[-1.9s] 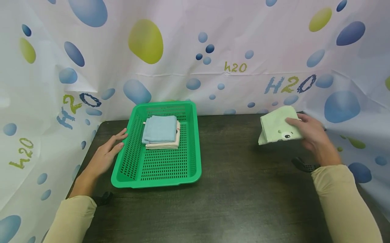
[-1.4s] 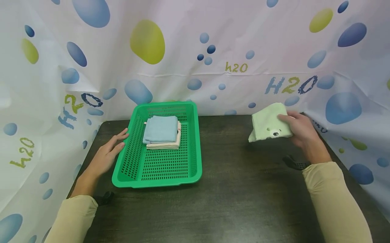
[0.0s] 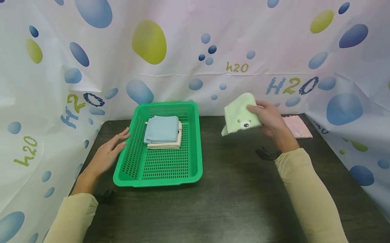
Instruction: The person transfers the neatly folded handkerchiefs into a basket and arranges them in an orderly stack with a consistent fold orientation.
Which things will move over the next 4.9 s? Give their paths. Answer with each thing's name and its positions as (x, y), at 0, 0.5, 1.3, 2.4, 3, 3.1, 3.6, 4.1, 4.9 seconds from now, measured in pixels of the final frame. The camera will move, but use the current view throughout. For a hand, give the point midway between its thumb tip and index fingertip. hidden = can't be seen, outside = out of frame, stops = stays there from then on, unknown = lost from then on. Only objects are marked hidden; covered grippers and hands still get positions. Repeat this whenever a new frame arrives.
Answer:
light green handkerchief with bear face: (241, 113) (229, 108) (207, 103) (181, 106) (169, 110) (167, 111) (163, 112) (157, 113) (154, 117)
right hand: (248, 103) (235, 97) (213, 93) (186, 96) (175, 100) (174, 101) (172, 103) (166, 105) (164, 111)

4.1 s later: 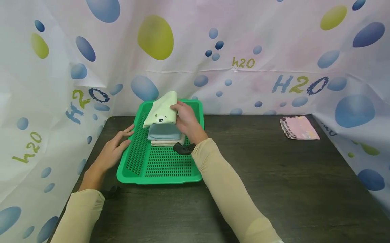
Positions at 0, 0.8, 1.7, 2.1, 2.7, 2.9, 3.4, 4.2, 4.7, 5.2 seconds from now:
light green handkerchief with bear face: (162, 110) (159, 114) (163, 125) stops
right hand: (171, 102) (168, 108) (176, 117) (176, 116) (171, 113) (172, 112) (176, 108) (190, 109) unknown

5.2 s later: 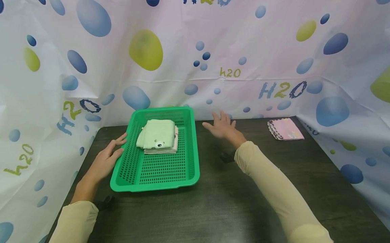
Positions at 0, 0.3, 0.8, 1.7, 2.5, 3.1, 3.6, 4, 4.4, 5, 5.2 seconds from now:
right hand: (208, 116) (215, 117) (225, 117) (242, 117) (257, 116) (272, 120) (282, 122) (286, 128) (285, 131) (292, 132) (294, 131)

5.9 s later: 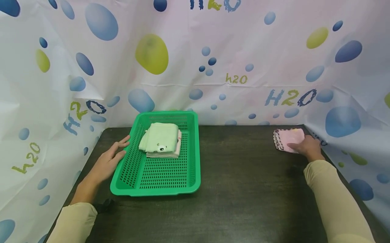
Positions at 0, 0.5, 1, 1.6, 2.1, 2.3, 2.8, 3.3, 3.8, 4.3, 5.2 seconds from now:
pink handkerchief with dark trim: (289, 140) (283, 137) (282, 135) (279, 129) (276, 125) (274, 123) (269, 119) (254, 115) (235, 114) (222, 112) (195, 114)
right hand: (300, 142) (298, 138) (296, 134) (289, 125) (286, 121) (284, 118) (280, 113) (265, 110) (246, 110) (233, 107) (207, 110)

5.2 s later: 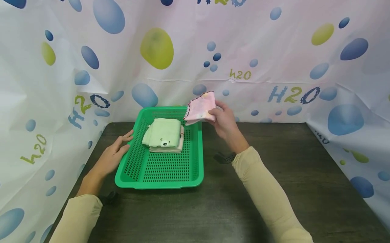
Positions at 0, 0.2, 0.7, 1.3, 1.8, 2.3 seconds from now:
pink handkerchief with dark trim: (201, 109) (198, 109) (183, 110) (168, 113) (160, 116) hidden
right hand: (211, 106) (207, 106) (192, 108) (178, 112) (170, 116) unknown

